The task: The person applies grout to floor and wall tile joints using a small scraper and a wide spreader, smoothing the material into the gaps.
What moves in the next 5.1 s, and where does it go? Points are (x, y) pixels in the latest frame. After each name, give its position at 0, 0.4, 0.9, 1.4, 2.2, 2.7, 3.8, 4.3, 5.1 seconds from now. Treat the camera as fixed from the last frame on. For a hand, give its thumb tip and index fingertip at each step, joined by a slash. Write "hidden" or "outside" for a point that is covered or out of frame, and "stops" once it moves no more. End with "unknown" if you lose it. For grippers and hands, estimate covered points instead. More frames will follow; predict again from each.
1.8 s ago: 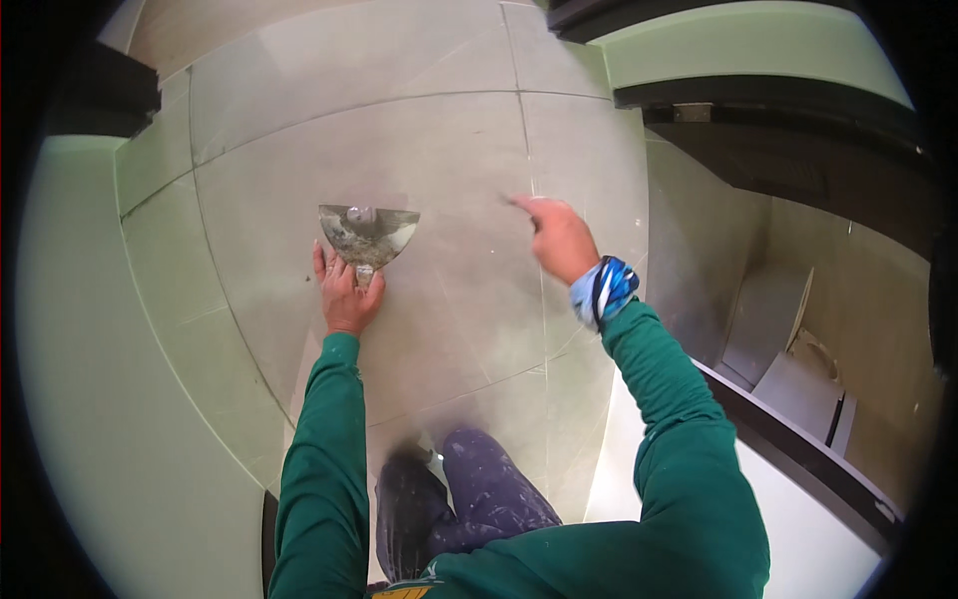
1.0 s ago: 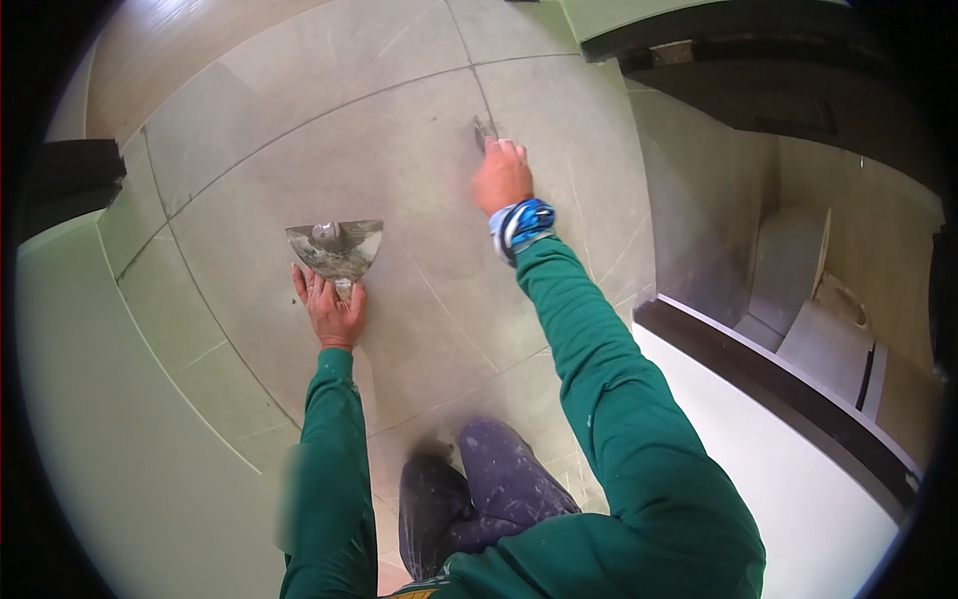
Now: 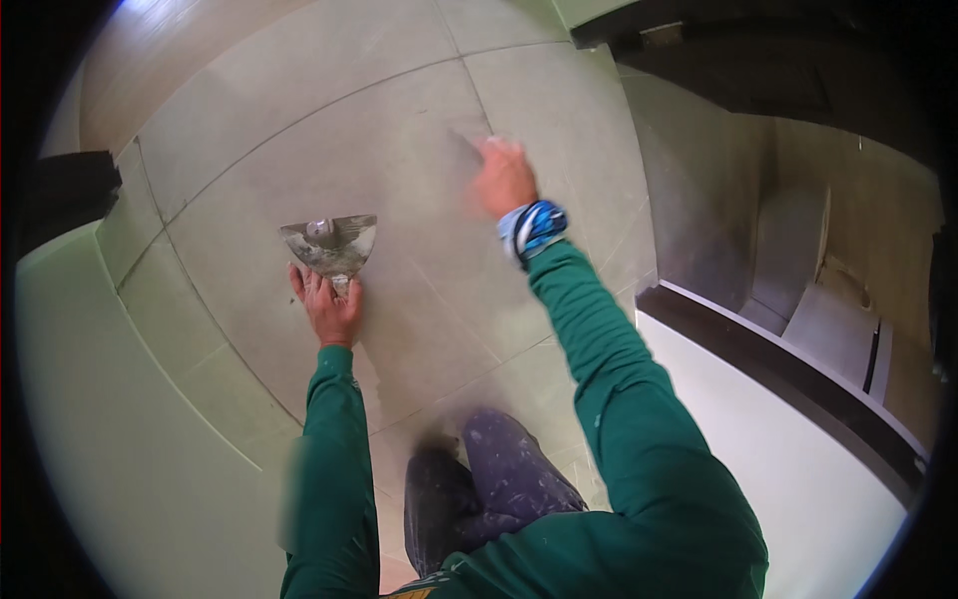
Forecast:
wide metal putty knife with handle: (332, 249) (340, 247) (338, 247) (333, 242) (495, 416) (542, 555) (506, 597) outside (411, 572)
small dark flat scraper: (470, 148) (485, 106) (540, 132) (531, 183) (559, 434) (621, 540) (628, 586) (466, 427) (445, 472)
left hand: (355, 277)/(340, 263) (358, 276)/(347, 259) (358, 276)/(346, 259) (356, 271)/(341, 257) (477, 432)/(486, 417) (521, 577)/(528, 557) outside/(503, 591) outside (412, 585)/(419, 570)
right hand: (487, 160)/(475, 140) (514, 100)/(486, 101) (549, 142)/(523, 141) (551, 186)/(530, 184) (575, 427)/(549, 424) (627, 535)/(627, 546) (625, 585)/(625, 584) (488, 429)/(471, 417) (460, 485)/(442, 468)

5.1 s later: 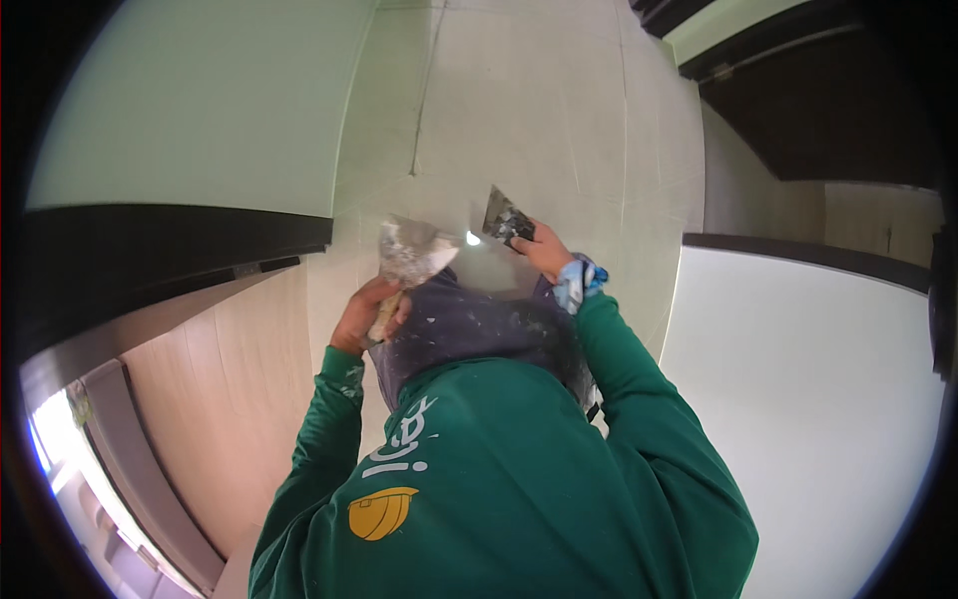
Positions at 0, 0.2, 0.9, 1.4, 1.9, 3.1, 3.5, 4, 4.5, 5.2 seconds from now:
wide metal putty knife with handle: (410, 261) (437, 250) (469, 291) (448, 289) (391, 258) (374, 261) (384, 247) (395, 251) (447, 276) (454, 371)
small dark flat scraper: (507, 220) (504, 223) (540, 315) (494, 264) (494, 264) (471, 295) (503, 215) (502, 261) (493, 313) (573, 353)
left hand: (394, 278)/(413, 278) (412, 270)/(433, 276) (429, 314)/(444, 277) (412, 313)/(438, 308) (373, 291)/(393, 278) (365, 288)/(381, 280) (367, 273)/(386, 273) (341, 265)/(366, 277) (415, 312)/(431, 268) (414, 401)/(445, 397)
right hand: (510, 242)/(505, 222) (518, 248)/(500, 212) (568, 322)/(536, 311) (536, 305)/(502, 255) (491, 280)/(496, 276) (489, 292)/(489, 288) (505, 212)/(504, 220) (498, 267)/(483, 274) (517, 326)/(489, 322) (595, 376)/(581, 329)

